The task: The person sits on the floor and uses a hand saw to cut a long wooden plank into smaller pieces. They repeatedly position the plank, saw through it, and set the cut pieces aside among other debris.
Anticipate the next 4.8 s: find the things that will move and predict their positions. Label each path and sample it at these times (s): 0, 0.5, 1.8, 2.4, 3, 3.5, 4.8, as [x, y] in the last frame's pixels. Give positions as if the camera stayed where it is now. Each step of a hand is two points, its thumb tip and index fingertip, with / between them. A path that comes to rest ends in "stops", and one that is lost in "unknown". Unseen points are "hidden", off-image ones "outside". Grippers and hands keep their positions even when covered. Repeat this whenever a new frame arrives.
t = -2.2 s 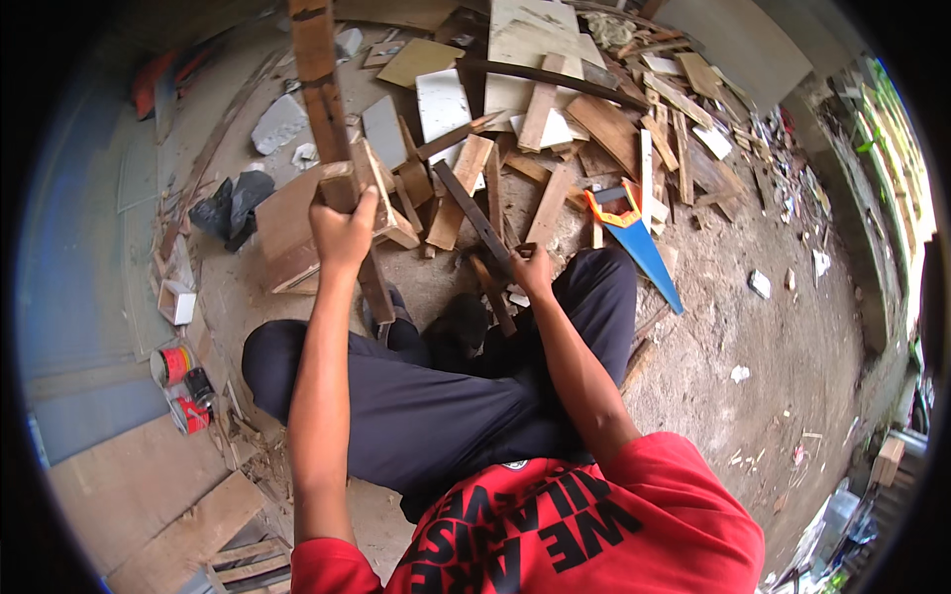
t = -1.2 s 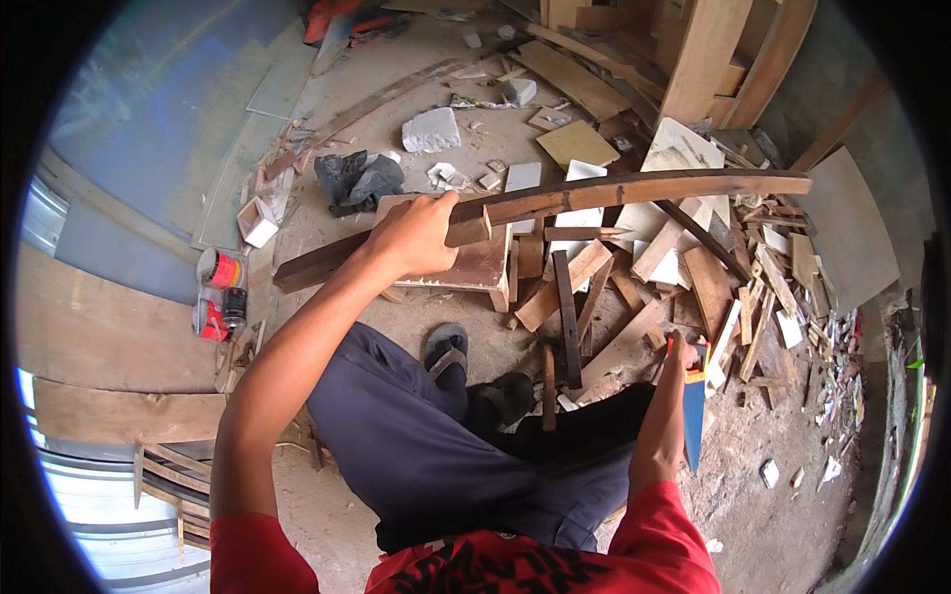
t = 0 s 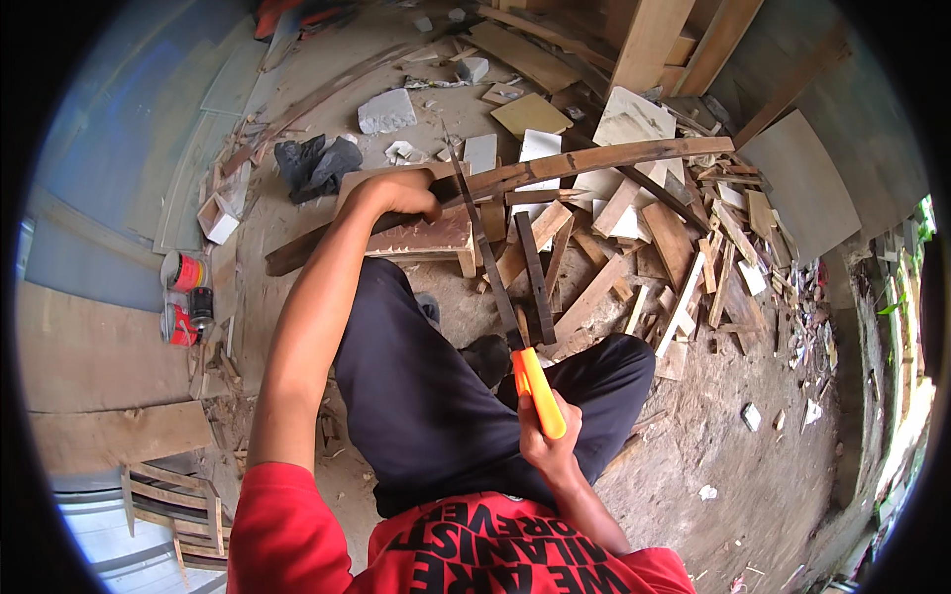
hand saw with orange handle: [508, 304] [508, 311] [518, 305] [530, 293] [687, 249] [667, 318] [618, 322]
long brown wooden plank: [513, 177] [502, 171] [498, 179] [506, 178] [524, 164] [576, 188] [476, 198]
short brown wooden batten: [371, 218] [367, 220] [372, 222] [380, 215] [376, 218] [405, 219] [389, 213]
left hand: [430, 218]/[419, 208] [426, 215]/[417, 211] [438, 214]/[431, 206] [454, 210]/[443, 207] [431, 212]/[439, 192] [473, 226]/[483, 210] [471, 226]/[466, 213]
right hand: [522, 399]/[524, 399] [525, 406]/[528, 408] [530, 377]/[532, 383] [534, 356]/[534, 360] [631, 329]/[617, 334] [659, 321]/[645, 328] [592, 336]/[591, 339]

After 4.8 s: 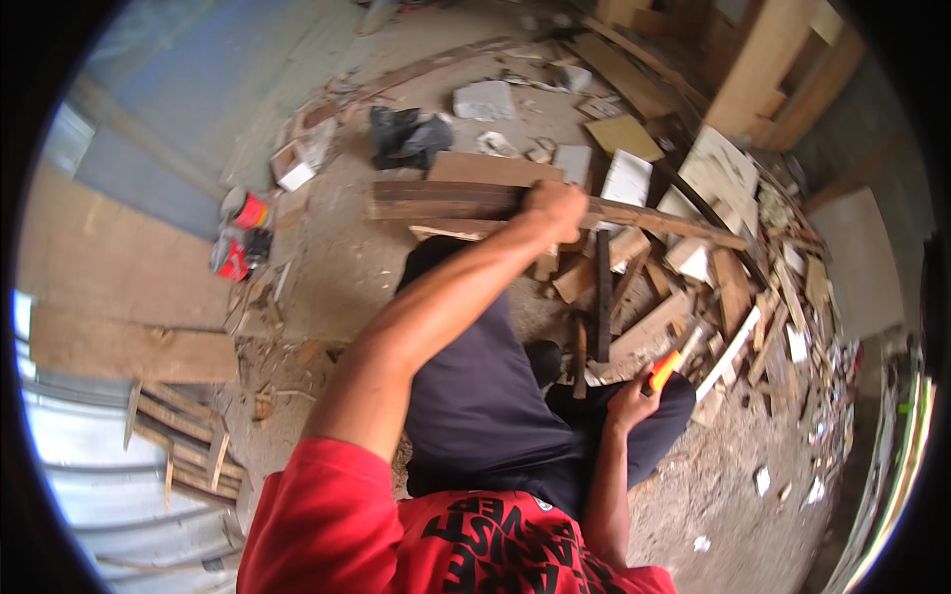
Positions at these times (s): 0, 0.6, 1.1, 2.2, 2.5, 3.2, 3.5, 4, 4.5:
hand saw with orange handle: [673, 358] [712, 314] [709, 367] [746, 369] [698, 350] [715, 363] [692, 352] [624, 328] [591, 300]
long brown wooden plank: [572, 208] [689, 284] [690, 330] [749, 317] [600, 129] [532, 232] [508, 222] [522, 230] [529, 229]
short brown wooden batten: [475, 200] [504, 237] [556, 188] [674, 322] stops
left hand: [563, 233]/[560, 220] [568, 275]/[585, 257] [609, 209]/[619, 193] [633, 303]/[617, 280] [572, 240]/[554, 252] [552, 223]/[556, 251] [531, 225]/[520, 229] [529, 242]/[532, 222] [552, 241]/[549, 220]
right hand: [646, 365]/[644, 368] [733, 314]/[717, 309] [737, 349]/[726, 351] [764, 352]/[749, 347] [700, 336]/[683, 336] [690, 371]/[674, 369] [655, 392]/[640, 404] [608, 386]/[597, 398] [576, 348]/[574, 367]

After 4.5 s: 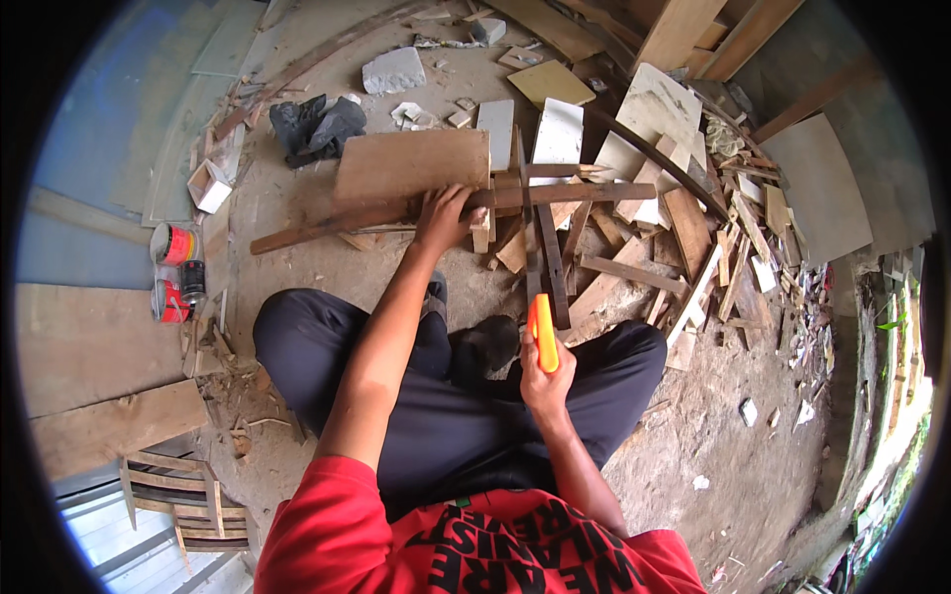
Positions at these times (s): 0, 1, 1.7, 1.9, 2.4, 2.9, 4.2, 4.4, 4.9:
hand saw with orange handle: [535, 275] [508, 291] [508, 287] [508, 271] [507, 262] [504, 244] [512, 291] [513, 259] [513, 288]
left hand: [482, 210]/[474, 187] [488, 211]/[486, 201] [493, 214]/[491, 204] [494, 213]/[492, 203] [493, 216]/[485, 195] stops
right hand: [527, 332]/[529, 351] [502, 353]/[506, 366] [501, 351]/[506, 369] [501, 330]/[505, 347] [502, 330]/[503, 346] [500, 311]/[497, 316] [508, 366]/[505, 366] [518, 329]/[512, 329] [510, 361]/[511, 370]

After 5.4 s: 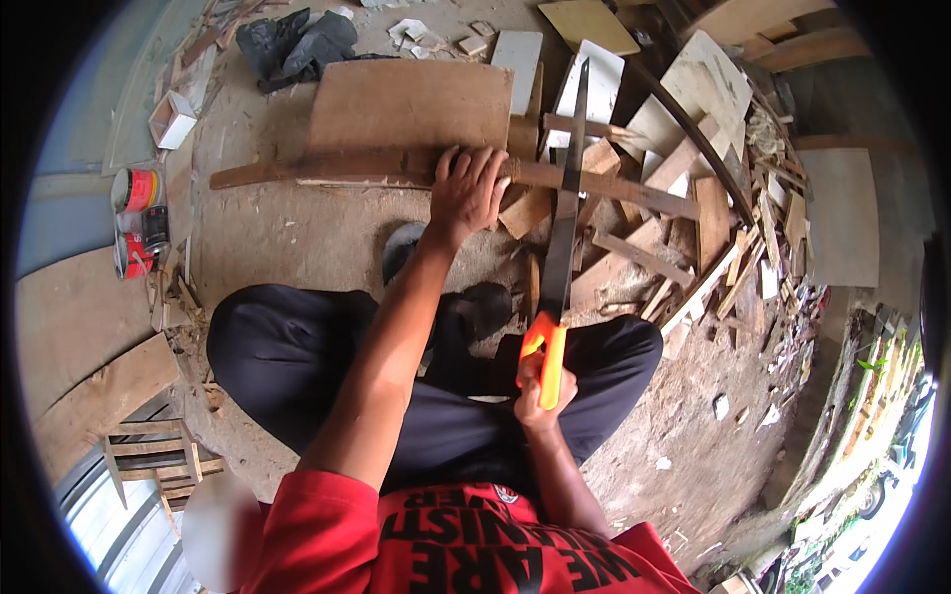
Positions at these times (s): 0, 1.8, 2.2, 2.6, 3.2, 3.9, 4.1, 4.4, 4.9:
hand saw with orange handle: [559, 260] [525, 294] [515, 249] [518, 176] [524, 199] [524, 292] [527, 185] [520, 275] [694, 213]
left hand: [503, 181]/[500, 154] [505, 184]/[492, 154] [502, 178]/[487, 148] [498, 174]/[486, 147] [501, 176]/[488, 147] [503, 180]/[487, 150] [505, 174]/[491, 144] stops
right hand: [528, 366]/[525, 366] [511, 372]/[506, 374] [502, 339]/[496, 337] [501, 260]/[502, 275] [512, 280]/[507, 294] [509, 388]/[508, 394] [518, 258]/[515, 274] [510, 369]/[506, 373] [640, 265]/[637, 261]

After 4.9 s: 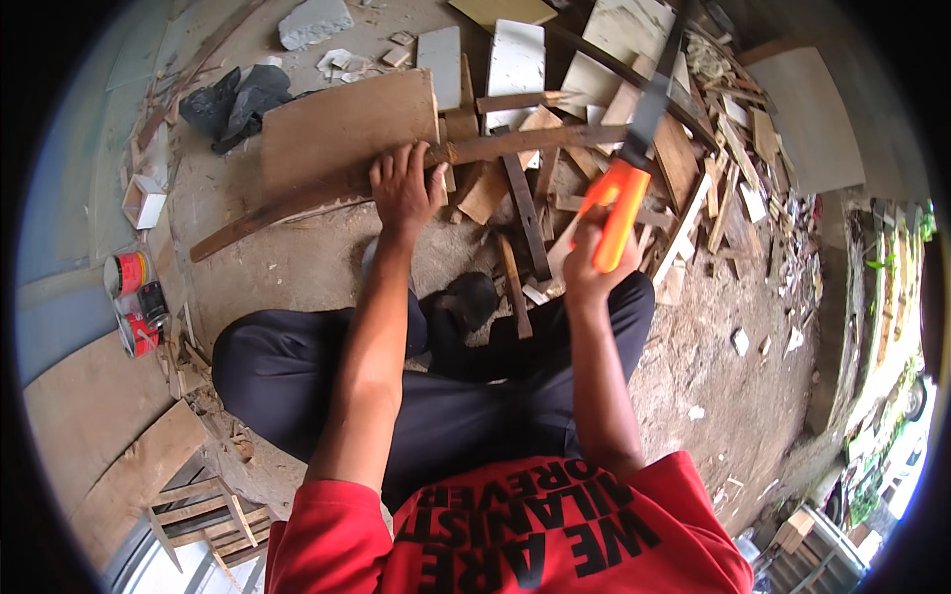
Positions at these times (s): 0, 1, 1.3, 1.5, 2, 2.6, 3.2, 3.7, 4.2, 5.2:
hand saw with orange handle: [636, 148] [620, 244] stops
long brown wooden plank: [409, 160] [425, 153] [431, 154] [428, 163] [404, 162] [432, 161] stops
short dark wooden batten: [526, 212] [536, 194] [647, 202] [682, 160] [547, 169] [565, 171] [555, 161] [554, 154] stops
left hand: [443, 165]/[423, 142] [443, 164]/[418, 142] [453, 167]/[427, 146] [448, 178]/[427, 152] [464, 181]/[450, 141] [459, 163]/[449, 139] [445, 165]/[430, 142] [443, 159]/[429, 139] [442, 158]/[430, 138] [450, 161]/[439, 142]
right hand: [590, 212]/[586, 209] [548, 242]/[565, 236] [619, 239]/[622, 242] [658, 228]/[671, 217] [621, 197]/[623, 165] [672, 189]/[677, 185] [646, 177]/[634, 173] [651, 160]/[637, 162] [648, 155]/[637, 156] [648, 150]/[640, 155]

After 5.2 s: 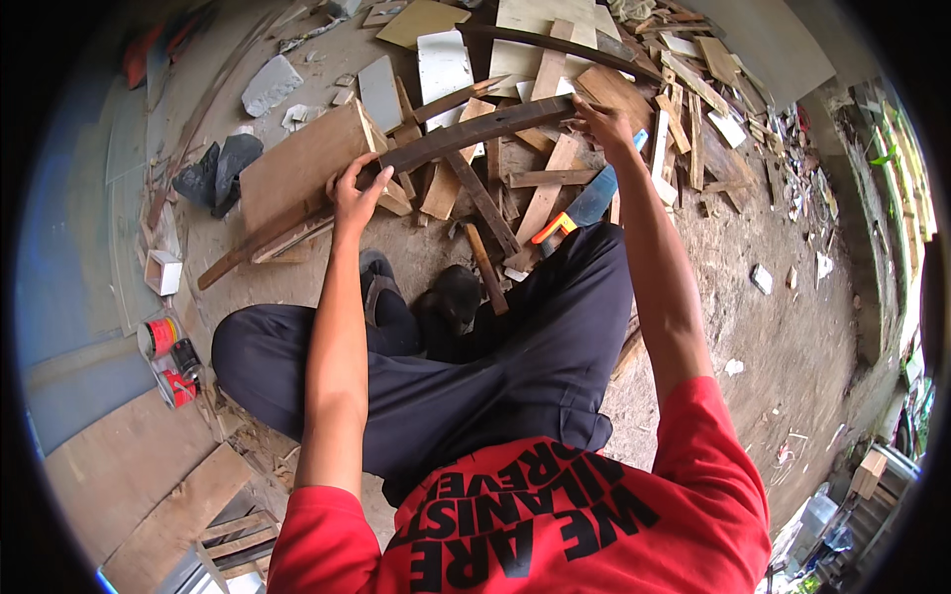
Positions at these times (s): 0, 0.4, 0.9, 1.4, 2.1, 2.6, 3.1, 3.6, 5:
long brown wooden plank: [369, 172] [360, 177] [359, 179] [364, 181] [365, 183] [366, 182] [363, 176] [320, 200] [318, 204]
short dark wooden batten: [475, 129] [477, 130] [487, 129] [494, 124] [490, 126] [495, 124] [486, 135] [408, 165] [390, 182]
left hand: [387, 169]/[377, 156] [370, 162]/[384, 156] [410, 172]/[390, 145] [413, 168]/[395, 148] [413, 168]/[395, 148] [413, 169]/[396, 150] [407, 173]/[389, 154] [330, 206]/[316, 186] [296, 215]/[284, 216]
right hand: [574, 98]/[575, 109] [576, 96]/[578, 112] [586, 103]/[585, 118] [595, 97]/[594, 109] [592, 98]/[590, 110] [596, 102]/[601, 112] [592, 111]/[589, 122] [508, 138]/[512, 148] [470, 165]/[491, 163]

